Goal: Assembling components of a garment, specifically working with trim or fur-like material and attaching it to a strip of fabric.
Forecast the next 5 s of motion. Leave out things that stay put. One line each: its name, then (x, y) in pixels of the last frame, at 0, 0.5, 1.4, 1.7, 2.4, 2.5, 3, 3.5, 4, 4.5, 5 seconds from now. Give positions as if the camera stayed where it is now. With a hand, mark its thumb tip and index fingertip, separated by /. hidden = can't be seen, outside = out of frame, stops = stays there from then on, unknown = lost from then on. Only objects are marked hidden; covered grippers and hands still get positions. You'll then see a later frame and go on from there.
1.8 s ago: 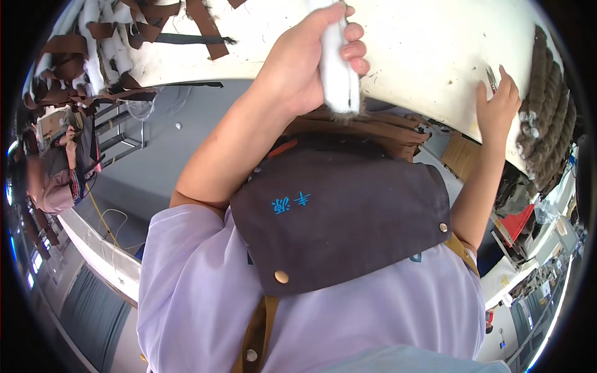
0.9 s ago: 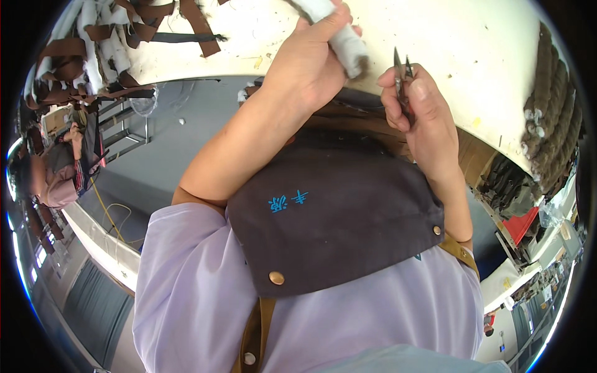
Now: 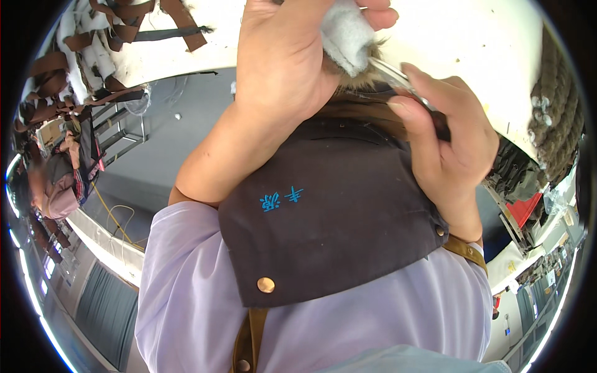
red-handled thread snips: (410, 90) (389, 73) (404, 82) (400, 79) (405, 84) (412, 86) (398, 63) (385, 48) (373, 35) (398, 50) (418, 64)
fur trim tube with white lining: (342, 30) (348, 51) (355, 44) (354, 43) (352, 37) (356, 40) outside outside outside outside (348, 2)
left hand: outside outside outside outside outside outside outside outside/(362, 22) outside outside/(351, 3) outside
right hand: (397, 97)/(409, 71) (370, 69)/(386, 62) (386, 81)/(401, 72) (380, 77)/(395, 69) (393, 90)/(409, 80) (399, 92)/(419, 84) (386, 59)/(396, 43) (376, 24)/(388, 31) (373, 45)/(398, 46) (357, 41)/(385, 37) (424, 71)/(441, 67)

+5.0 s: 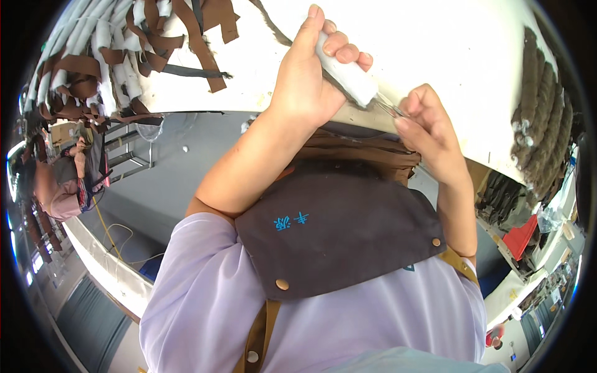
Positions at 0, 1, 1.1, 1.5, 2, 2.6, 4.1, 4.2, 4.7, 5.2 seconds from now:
red-handled thread snips: (396, 111) (469, 85) stops
fur trim tube with white lining: (338, 65) (445, 103) (449, 118) (438, 85) (428, 43) (434, 80) (401, 62) (388, 49) (375, 51) (336, 85)
long brown fabric strip: (271, 23) (260, 25) (320, 64) (349, 153) (310, 121) (317, 74) (330, 75) (339, 58) (344, 112) (244, 211)
left hand: (310, 9)/(324, 30) (307, 32)/(331, 49) (356, 103)/(358, 106) (339, 179)/(323, 181) (306, 163)/(299, 174) (338, 90)/(336, 70) (342, 101)/(328, 99) (360, 77)/(345, 82) (342, 124)/(334, 148) (246, 203)/(245, 213)
right hand: (399, 117)/(414, 112) (536, 123)/(528, 125) (536, 109)/(529, 116) (488, 30)/(482, 37) (494, 24)/(479, 23) (483, 54)/(472, 51) (465, 8)/(465, 24) outside/(400, 6) outside/(392, 12) outside/(392, 5)

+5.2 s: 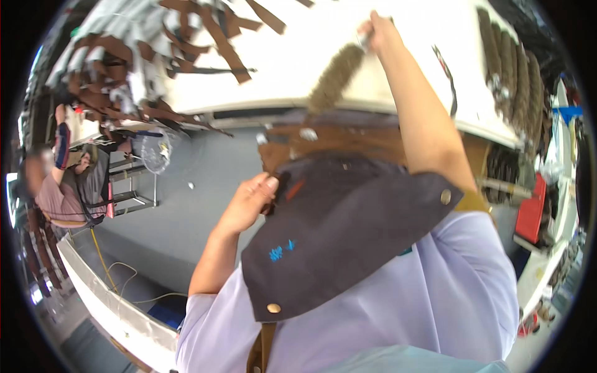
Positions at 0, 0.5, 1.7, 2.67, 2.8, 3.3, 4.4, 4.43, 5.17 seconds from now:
fur trim tube with white lining: (340, 73) (373, 70) (387, 132) (396, 123) (420, 133) (442, 111) (434, 89) (434, 89) (418, 65)
long brown fabric strip: (271, 191) (321, 68) hidden (370, 38) (404, 79) (351, 64) (338, 51) (340, 50) (347, 44)
left hand: (274, 179)/(271, 196) (330, 97)/(328, 80) (364, 53)/(347, 46) (372, 66)/(375, 65) (409, 105)/(419, 103) (238, 32)/(234, 32) (423, 78)/(414, 74) (424, 79)/(413, 74) (401, 43)/(403, 65)
right hand: (371, 10)/(368, 18) (446, 42)/(408, 39) (406, 201)/(407, 203) (402, 181)/(420, 167) (413, 152)/(431, 124) (434, 118)/(434, 105) (413, 106)/(422, 78) (415, 105)/(422, 76) (440, 68)/(438, 64)

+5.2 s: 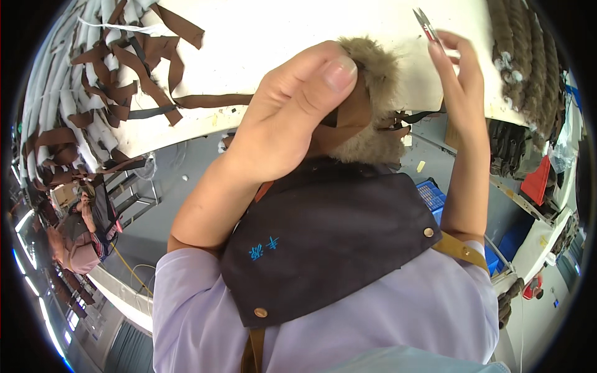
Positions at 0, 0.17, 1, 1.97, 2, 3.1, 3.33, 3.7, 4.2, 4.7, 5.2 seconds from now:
red-handled thread snips: (429, 33) (427, 28) (389, 141) (365, 100) (366, 99) (420, 67) (515, 51) hidden (530, 58) (476, 69) (476, 69)
fur trim tube with white lining: (378, 98) (386, 99) (366, 64) (361, 67) (363, 68) (362, 94) (278, 51) hidden outside (488, 0) (489, 4)
long brown fabric strip: (233, 99) (238, 101) (228, 107) (237, 106) (237, 105) (277, 105) (279, 91) (258, 107) (256, 118) (290, 139) (312, 151)
left hand: (339, 60)/(350, 95) (356, 80)/(362, 104) (344, 94)/(349, 97) (338, 97)/(349, 90) (333, 94)/(344, 91) (372, 122)/(369, 102) (256, 2)/(283, 23) (228, 25)/(249, 28) (233, 72)/(242, 70) (368, 123)/(369, 95) (233, 181)/(231, 167)
right hand: (431, 54)/(430, 40) (426, 30)/(442, 19) (409, 101)/(369, 170) (379, 100)/(369, 135) (379, 101)/(369, 137) (374, 59)/(396, 62) (325, 131)/(348, 106) unknown

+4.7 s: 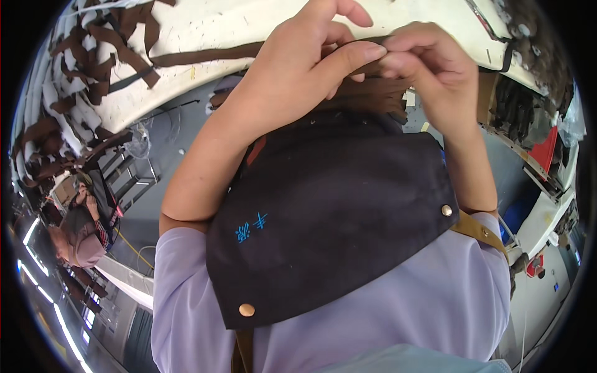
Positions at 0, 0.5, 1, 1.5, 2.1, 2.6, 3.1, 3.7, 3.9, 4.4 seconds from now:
red-handled thread snips: (480, 17) (480, 17) (480, 17) (480, 17) (480, 17) (473, 9) (418, 56) (310, 84) (298, 95) (299, 93)
long brown fabric strip: (250, 50) (307, 103) (259, 98) (307, 93) stops
fur trim tube with white lining: hidden hidden hidden outside (248, 6) (243, 29) (277, 16) (269, 50) (255, 58) (162, 50)
left hand: (362, 52)/(361, 24) (224, 146)/(221, 131) outside outside (250, 3)/outside (238, 28)/(269, 10) outside outside (177, 20)/outside (129, 57)/(192, 16)
right hand: (401, 62)/(389, 40) (417, 93)/(418, 93) (377, 49)/(377, 46) (384, 15)/outside (264, 49)/(263, 36) (473, 16)/(476, 2) (423, 13)/(401, 18) (312, 75)/(292, 85) (301, 102)/(288, 95) (290, 106)/(288, 95)

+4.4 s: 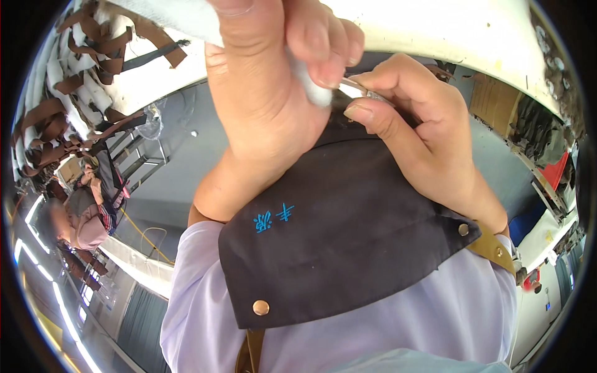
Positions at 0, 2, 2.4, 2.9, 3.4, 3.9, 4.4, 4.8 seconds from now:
red-handled thread snips: (371, 95) hidden hidden hidden outside stops
fur trim tube with white lining: (201, 19) (336, 72) (289, 10) outside outside (468, 44) (466, 18) (471, 16)
left hand: (185, 2)/outside outside/(325, 11) outside/(337, 20) outside outside (358, 70)/(358, 80) (345, 149)/(322, 161) (308, 162)/(298, 175)
right hand: (362, 108)/(359, 95) (346, 64)/(359, 53) (355, 67)/(370, 54) outside unknown

